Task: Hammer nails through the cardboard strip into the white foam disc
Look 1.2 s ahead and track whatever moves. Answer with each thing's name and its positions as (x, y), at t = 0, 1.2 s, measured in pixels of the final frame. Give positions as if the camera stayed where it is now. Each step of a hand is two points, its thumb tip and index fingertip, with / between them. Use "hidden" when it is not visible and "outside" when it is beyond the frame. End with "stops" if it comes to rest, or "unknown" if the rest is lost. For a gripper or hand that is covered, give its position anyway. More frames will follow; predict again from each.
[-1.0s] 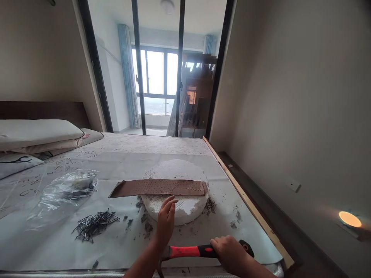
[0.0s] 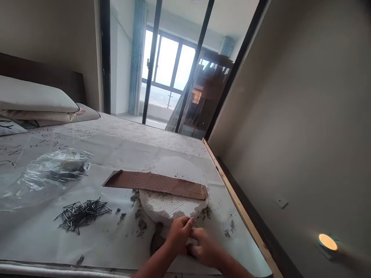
right hand: (193, 243)/(183, 239) (202, 193)/(204, 194)

